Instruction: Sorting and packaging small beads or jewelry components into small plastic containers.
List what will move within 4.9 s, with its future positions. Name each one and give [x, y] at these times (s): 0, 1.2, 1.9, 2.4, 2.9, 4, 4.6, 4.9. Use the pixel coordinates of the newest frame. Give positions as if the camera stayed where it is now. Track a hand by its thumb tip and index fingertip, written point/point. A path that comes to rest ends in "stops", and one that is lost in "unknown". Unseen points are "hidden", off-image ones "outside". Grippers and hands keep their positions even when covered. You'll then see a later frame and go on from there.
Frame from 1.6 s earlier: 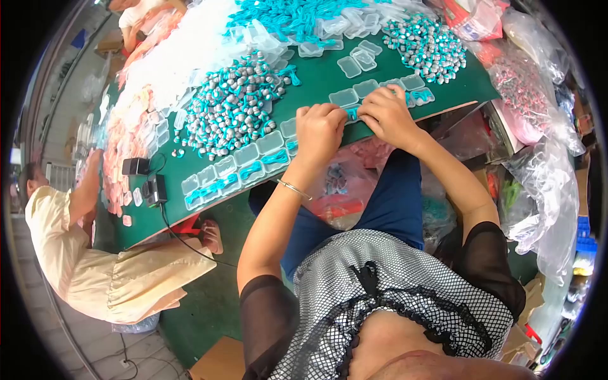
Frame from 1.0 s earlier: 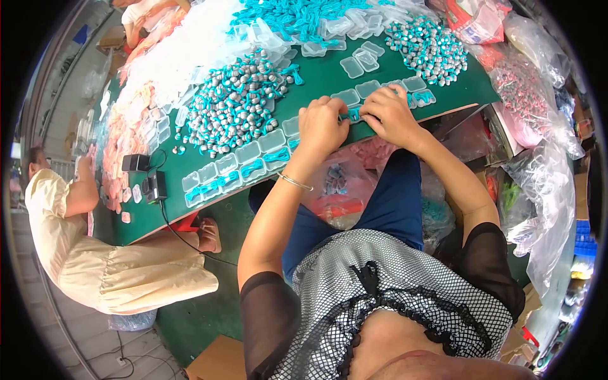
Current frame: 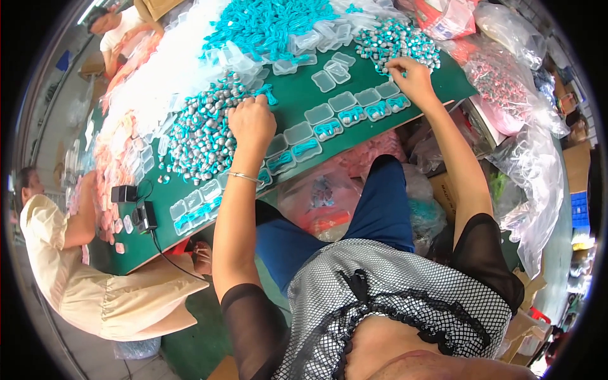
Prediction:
teal and grey earplug: hidden [290, 146] [304, 148] [303, 148] [303, 149] [324, 132] stops
teal and grey earplug: [386, 68] [340, 100] [311, 147] [309, 146] [310, 147] [333, 128] stops
teal and grey earplug: hidden hidden hidden hidden hidden [263, 139] [293, 158] [315, 160]
teal and grey earplug: hidden hidden hidden hidden hidden hidden [329, 140] [317, 159]
left hand: [263, 108]/[261, 106] [291, 149]/[289, 140] [303, 154]/[303, 150] [302, 152]/[300, 148] [303, 154]/[298, 146] [255, 147]/[252, 138] [273, 168]/[272, 163] [289, 173]/[292, 167]
right hand: [390, 69]/[388, 65] [345, 105]/[349, 97] [321, 151]/[318, 145] [320, 148]/[316, 144] [322, 148]/[319, 145] [389, 62]/[384, 62] [317, 148]/[312, 140] [307, 171]/[302, 166]

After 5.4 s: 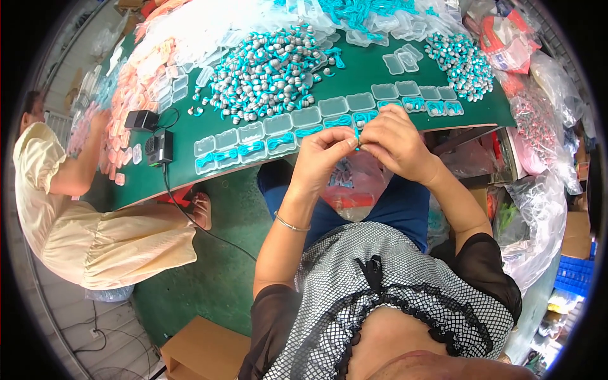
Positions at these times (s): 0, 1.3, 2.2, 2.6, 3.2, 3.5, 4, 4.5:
teal and grey earplug: [356, 141] [344, 128] [340, 125] [345, 126] stops
teal and grey earplug: [360, 140] [353, 128] [348, 125] [357, 124] stops
teal and grey earplug: hidden hidden hidden hidden hidden [302, 108] [297, 135] [318, 131]
teal and grey earplug: hidden hidden hidden hidden hidden hidden [407, 68] [318, 133]
left hand: [352, 141]/[355, 137] [340, 135]/[338, 125] [333, 131]/[334, 128] [328, 106]/[328, 101] [336, 76]/[333, 74] [306, 104]/[307, 99] [292, 140]/[289, 131] [304, 141]/[303, 136]
right hand: [366, 147]/[367, 139] [362, 135]/[358, 124] [354, 126]/[354, 124] [360, 119]/[359, 114] [441, 64]/[440, 60] [432, 55]/[431, 55] [410, 70]/[406, 61] [329, 139]/[324, 135]

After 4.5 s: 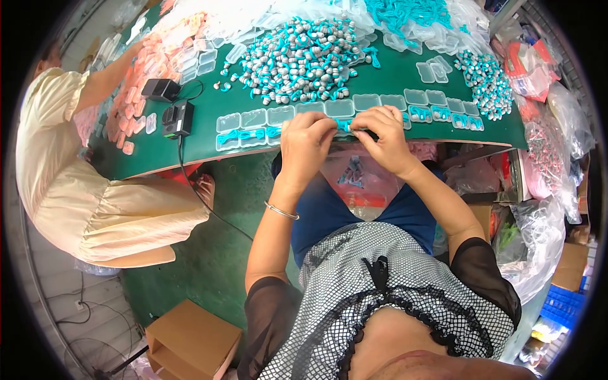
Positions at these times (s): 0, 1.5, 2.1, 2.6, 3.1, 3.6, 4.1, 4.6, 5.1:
teal and grey earplug: [339, 126] [359, 119] stops
teal and grey earplug: [349, 126] [370, 118] stops
teal and grey earplug: hidden hidden [336, 96] [314, 113] [332, 111] [331, 114] [313, 128] stops
teal and grey earplug: hidden hidden hidden [439, 68] [346, 101] [341, 111] [324, 126] stops
left hand: [333, 132]/[333, 127] [356, 73]/[355, 69] [342, 104]/[340, 94] [310, 117]/[309, 106] [332, 117]/[329, 106] [332, 124]/[327, 112] [303, 132]/[304, 125] [311, 139]/[310, 134] [311, 131]/[310, 128]
right hand: [358, 134]/[354, 129] [460, 84]/[459, 79] [460, 68]/[459, 66] [441, 70]/[440, 67] [353, 107]/[346, 95] [343, 117]/[333, 98] [331, 134]/[328, 127] [327, 133]/[326, 127] [337, 126]/[336, 123]

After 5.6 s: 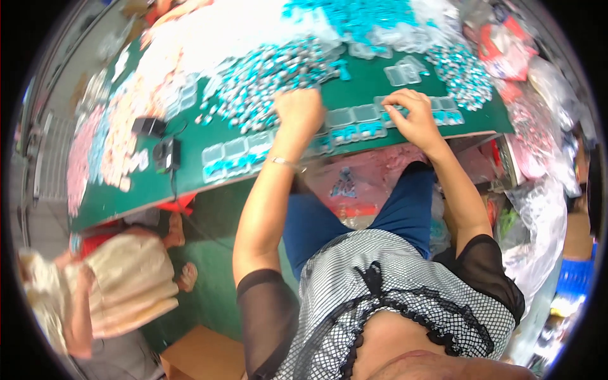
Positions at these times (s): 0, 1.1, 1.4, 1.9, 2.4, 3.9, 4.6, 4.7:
teal and grey earplug: hidden hidden hidden [320, 103] [276, 138] [261, 159] stops
teal and grey earplug: hidden hidden [411, 75] [373, 99] [282, 134] [268, 156] stops
left hand: [321, 111]/[307, 108] [312, 107]/[313, 107] [316, 106]/[319, 106] [308, 106]/[313, 105] [273, 144]/[273, 136] [263, 167]/[257, 156] stops
right hand: [389, 107]/[388, 104] [426, 74]/[423, 65] [412, 79]/[411, 73] [375, 103]/[370, 94] [287, 139]/[283, 129] [277, 157]/[279, 156] [279, 154]/[277, 147] [280, 156]/[277, 149]

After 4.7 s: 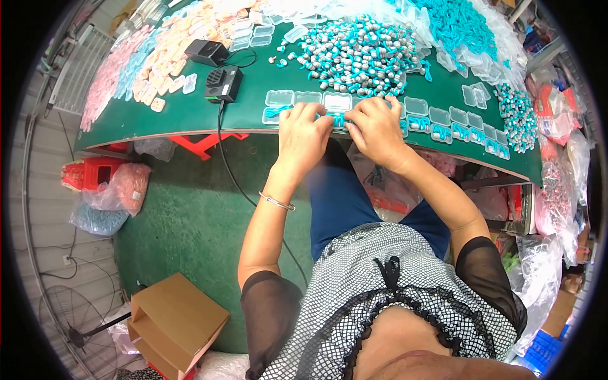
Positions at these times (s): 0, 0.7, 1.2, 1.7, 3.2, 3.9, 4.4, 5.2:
teal and grey earplug: hidden hidden hidden hidden [296, 97] [293, 115] [302, 116] [303, 116]
teal and grey earplug: hidden hidden hidden hidden hidden [474, 90] [310, 116] [312, 115]
left hand: [327, 128]/[331, 120] [328, 127]/[331, 116] [330, 126]/[327, 122] [315, 71]/[312, 68] [294, 103]/[292, 97] [291, 120]/[289, 111] [295, 121]/[294, 114] [299, 122]/[297, 111]
right hand: [349, 125]/[350, 117] [351, 125]/[349, 116] [351, 125]/[348, 116] [388, 124]/[385, 119] [495, 106]/[494, 106] [476, 94]/[471, 85] [317, 120]/[318, 115] [317, 118]/[319, 114]

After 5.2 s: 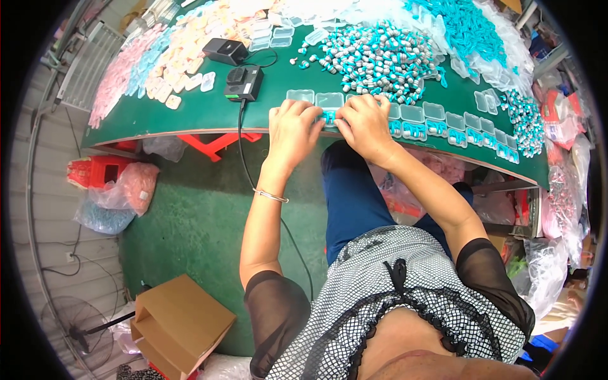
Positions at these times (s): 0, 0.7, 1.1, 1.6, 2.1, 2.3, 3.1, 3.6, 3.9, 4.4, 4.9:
teal and grey earplug: hidden hidden [285, 64] [286, 74] [289, 88] [279, 100] [300, 114] [297, 116] [297, 116] [297, 116] hidden
teal and grey earplug: hidden hidden hidden hidden hidden [435, 104] [306, 114] [309, 115] [309, 115] [309, 115] hidden
left hand: [320, 124]/[319, 113] [303, 65]/[306, 62] [289, 69]/[286, 65] [293, 78]/[293, 74] [290, 93]/[287, 86] [279, 105]/[276, 98] [296, 120]/[295, 114] [300, 124]/[293, 103] [301, 124]/[294, 104] [301, 125]/[290, 100] [296, 112]/[289, 101]
right hand: [339, 121]/[341, 117] [381, 129]/[382, 123] [497, 110]/[497, 107] [494, 106]/[491, 104] [494, 104]/[494, 99] [439, 109]/[436, 101] [310, 116]/[310, 112] [318, 111]/[314, 103] [321, 113]/[314, 108] [311, 97]/[308, 88] [305, 110]/[297, 100]

